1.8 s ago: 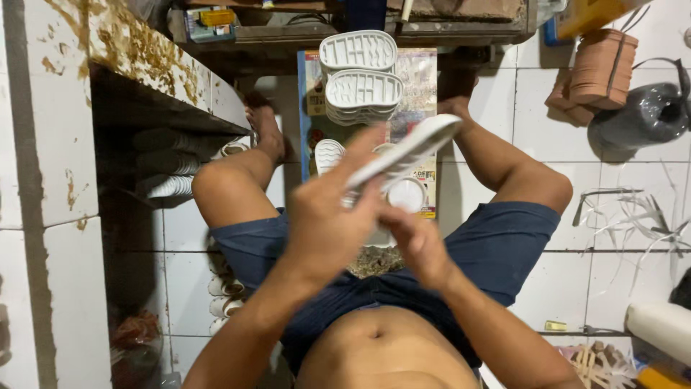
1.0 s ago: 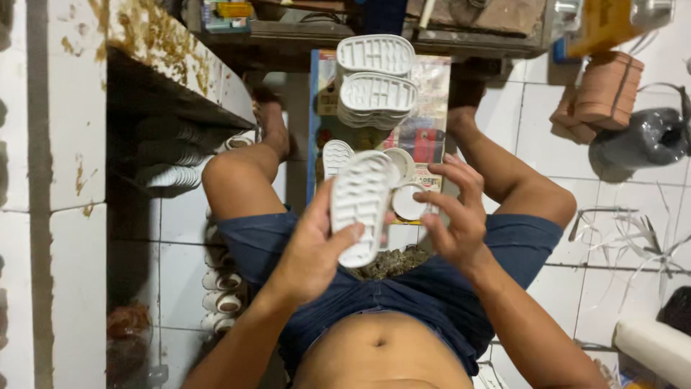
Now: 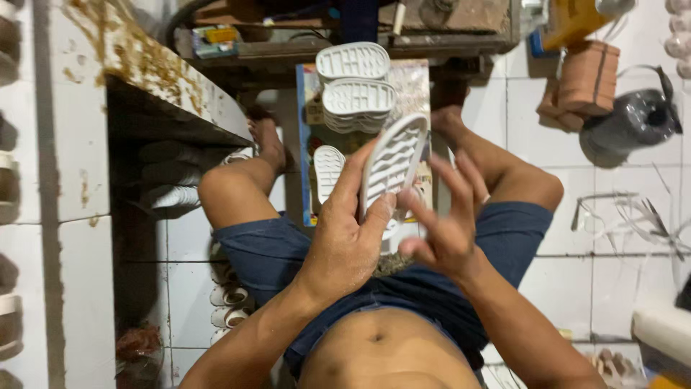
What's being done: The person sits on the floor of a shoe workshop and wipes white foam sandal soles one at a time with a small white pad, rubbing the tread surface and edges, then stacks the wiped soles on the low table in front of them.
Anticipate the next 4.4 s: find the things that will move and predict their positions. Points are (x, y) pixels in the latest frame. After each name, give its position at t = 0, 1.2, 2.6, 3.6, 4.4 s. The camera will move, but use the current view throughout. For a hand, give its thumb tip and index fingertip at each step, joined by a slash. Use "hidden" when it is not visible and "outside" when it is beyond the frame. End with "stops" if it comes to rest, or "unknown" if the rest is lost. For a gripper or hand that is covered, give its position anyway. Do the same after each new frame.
white foam sandal sole: (393, 173) (351, 176) (355, 166) (333, 79) (333, 79)
white foam sandal sole: (328, 173) (328, 173) (328, 173) (334, 179) (366, 202)
left hand: (391, 198)/(387, 140) (338, 179)/(362, 146) (328, 161)/(371, 145) (336, 177)/(342, 165) (373, 224)/(374, 179)
right hand: (405, 253)/(405, 199) (351, 257)/(363, 183) (363, 221)/(403, 161) (376, 195)/(386, 165) (410, 281)/(390, 216)

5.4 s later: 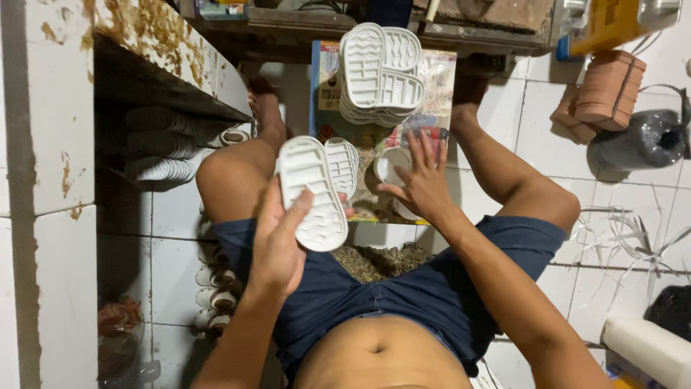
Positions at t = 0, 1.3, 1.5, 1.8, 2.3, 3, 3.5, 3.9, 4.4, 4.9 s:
white foam sandal sole: (312, 193) (402, 177) (380, 177) (398, 231) (365, 207) (356, 207) (374, 239) (409, 170) (408, 61) (408, 61)
left hand: (308, 195)/(310, 167) (403, 194)/(383, 148) (392, 200)/(371, 150) (354, 199)/(393, 171) (352, 185)/(370, 151) (325, 199)/(336, 142) (337, 222)/(358, 180) (386, 187)/(384, 141) (347, 173)/(328, 134) (330, 174)/(338, 163)
right hand: (378, 190)/(395, 163) (418, 292)/(399, 224) (423, 280)/(405, 222) (431, 280)/(395, 230) (359, 295)/(364, 224) (355, 289)/(369, 215) (354, 279)/(359, 214) (392, 220)/(460, 168) (392, 154)/(433, 111) (382, 186)/(398, 165)

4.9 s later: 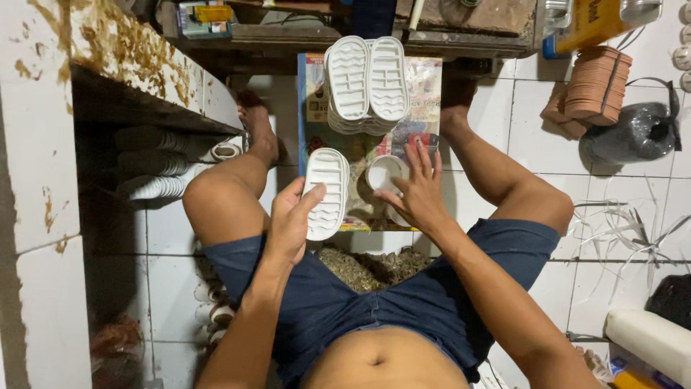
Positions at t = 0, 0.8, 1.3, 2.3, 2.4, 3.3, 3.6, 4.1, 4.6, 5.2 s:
white foam sandal sole: (325, 193) (427, 266) (444, 217) (376, 260) (391, 269) (422, 230) (416, 227) (412, 218) (430, 196) (512, 201)
left hand: (321, 186)/(329, 174) (396, 259)/(398, 207) (400, 217)/(398, 168) (368, 263)/(371, 206) (377, 270)/(382, 209) (401, 216)/(388, 148) (396, 201)/(384, 146) (364, 181)/(393, 137) (372, 156)/(404, 113) (379, 143)/(412, 71)
right hand: (374, 194)/(390, 172) (427, 285)/(427, 212) (393, 296)/(374, 238) (428, 276)/(415, 221) (426, 305)/(407, 230) (406, 309)/(405, 242) (387, 292)/(397, 231) (384, 262)/(393, 188) (368, 253)/(388, 159) (414, 232)/(458, 125)

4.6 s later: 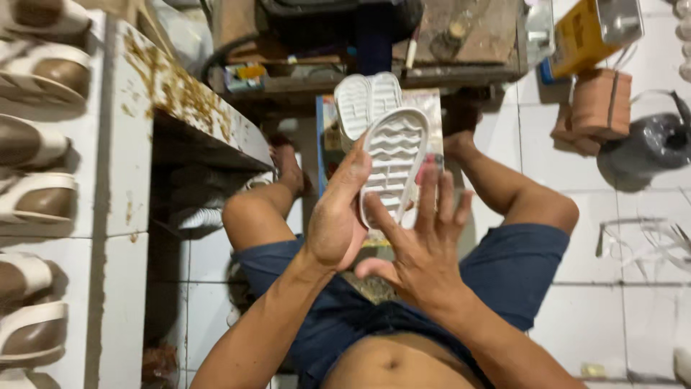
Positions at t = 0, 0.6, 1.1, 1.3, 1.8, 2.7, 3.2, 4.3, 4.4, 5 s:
white foam sandal sole: (393, 169) (420, 148) (410, 174) (371, 167) (368, 172) (371, 130) (365, 86) stops
white foam sandal sole: (345, 196) (345, 196) (345, 196) (345, 196) (345, 196) (345, 196) (345, 196) (389, 215) (386, 207) (380, 156)
left hand: (369, 165)/(395, 133) (367, 147)/(392, 98) (376, 161)/(398, 130) (336, 150)/(376, 132) (343, 154)/(391, 148) (340, 107)/(343, 92) (327, 120)/(317, 106) (391, 228)/(389, 171) (395, 226)/(396, 167) (371, 169)/(363, 124)
right hand: (375, 251)/(387, 171) (405, 221)/(433, 134) (397, 196)/(409, 123) (359, 253)/(360, 197) (416, 203)/(418, 166) (425, 124)/(428, 107) (415, 152)/(421, 130) (421, 247)/(410, 197) (423, 279)/(409, 223) (398, 209)/(390, 193)

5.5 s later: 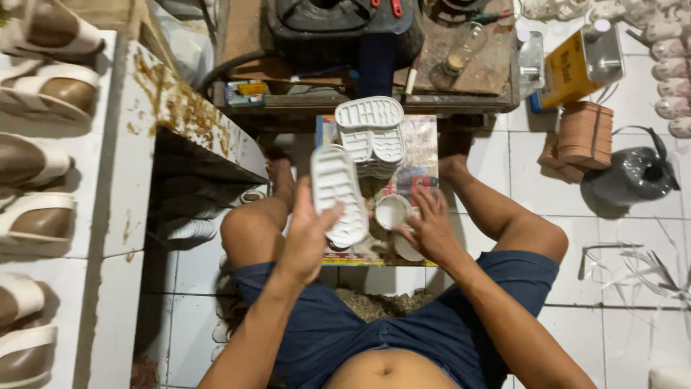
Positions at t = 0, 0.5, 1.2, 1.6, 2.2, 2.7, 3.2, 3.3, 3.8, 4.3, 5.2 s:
white foam sandal sole: (339, 196) (401, 243) (391, 178) (388, 221) (376, 223) (353, 208) (386, 246) (386, 245) (371, 197) (372, 145) (372, 145)
white foam sandal sole: (348, 228) (348, 228) (348, 228) (348, 228) (348, 228) (348, 228) (348, 228) (348, 228) (348, 228) (348, 228) (348, 207)
left hand: (341, 201)/(331, 171) (399, 254)/(406, 205) (392, 184)/(375, 150) (360, 190)/(393, 171) (358, 198)/(379, 172) (335, 188)/(360, 164) (359, 233)/(367, 195) (357, 229)/(368, 196) (341, 180)/(352, 169) (350, 143)/(331, 128) (348, 212)/(354, 195)
right hand: (389, 225)/(401, 212) (436, 318)/(412, 248) (409, 259)/(396, 218) (384, 268)/(378, 217) (363, 273)/(375, 210) (349, 303)/(354, 240) (376, 257)/(382, 195) (370, 259)/(371, 201) (428, 196)/(424, 174) (401, 152)/(420, 127) (399, 229)/(413, 226)

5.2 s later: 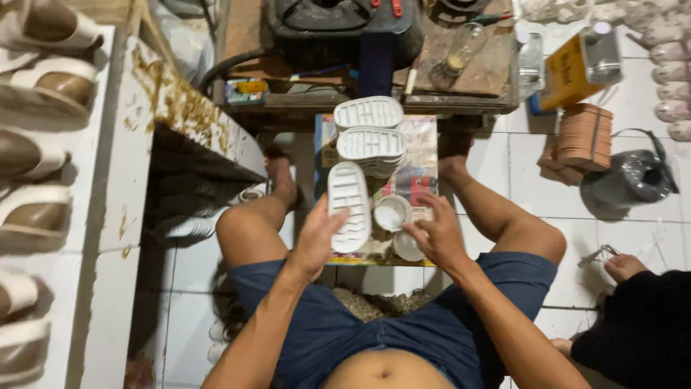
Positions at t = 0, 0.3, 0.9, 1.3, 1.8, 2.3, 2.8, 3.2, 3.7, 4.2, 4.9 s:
white foam sandal sole: (348, 206) (399, 251) (429, 219) (328, 192) (326, 201) (424, 259) (428, 242) (435, 243) (411, 240) (412, 235) (420, 265)
left hand: (347, 212)/(353, 195) (383, 259)/(391, 218) (405, 212)/(399, 175) (314, 177)/(304, 163) (333, 201)/(338, 172) (401, 251)/(407, 196) (407, 223)/(406, 170) (402, 204)/(395, 158) (374, 203)/(389, 168) (376, 197)/(396, 166) (364, 238)/(375, 198)
right hand: (398, 229)/(412, 227) (427, 270)/(419, 227) (423, 267)/(423, 223) (380, 232)/(381, 210) (397, 224)/(409, 213) (432, 306)/(416, 238) (424, 272)/(425, 219) (409, 284)/(411, 234) (401, 275)/(384, 230) (368, 271)/(384, 198) (393, 266)/(388, 200)

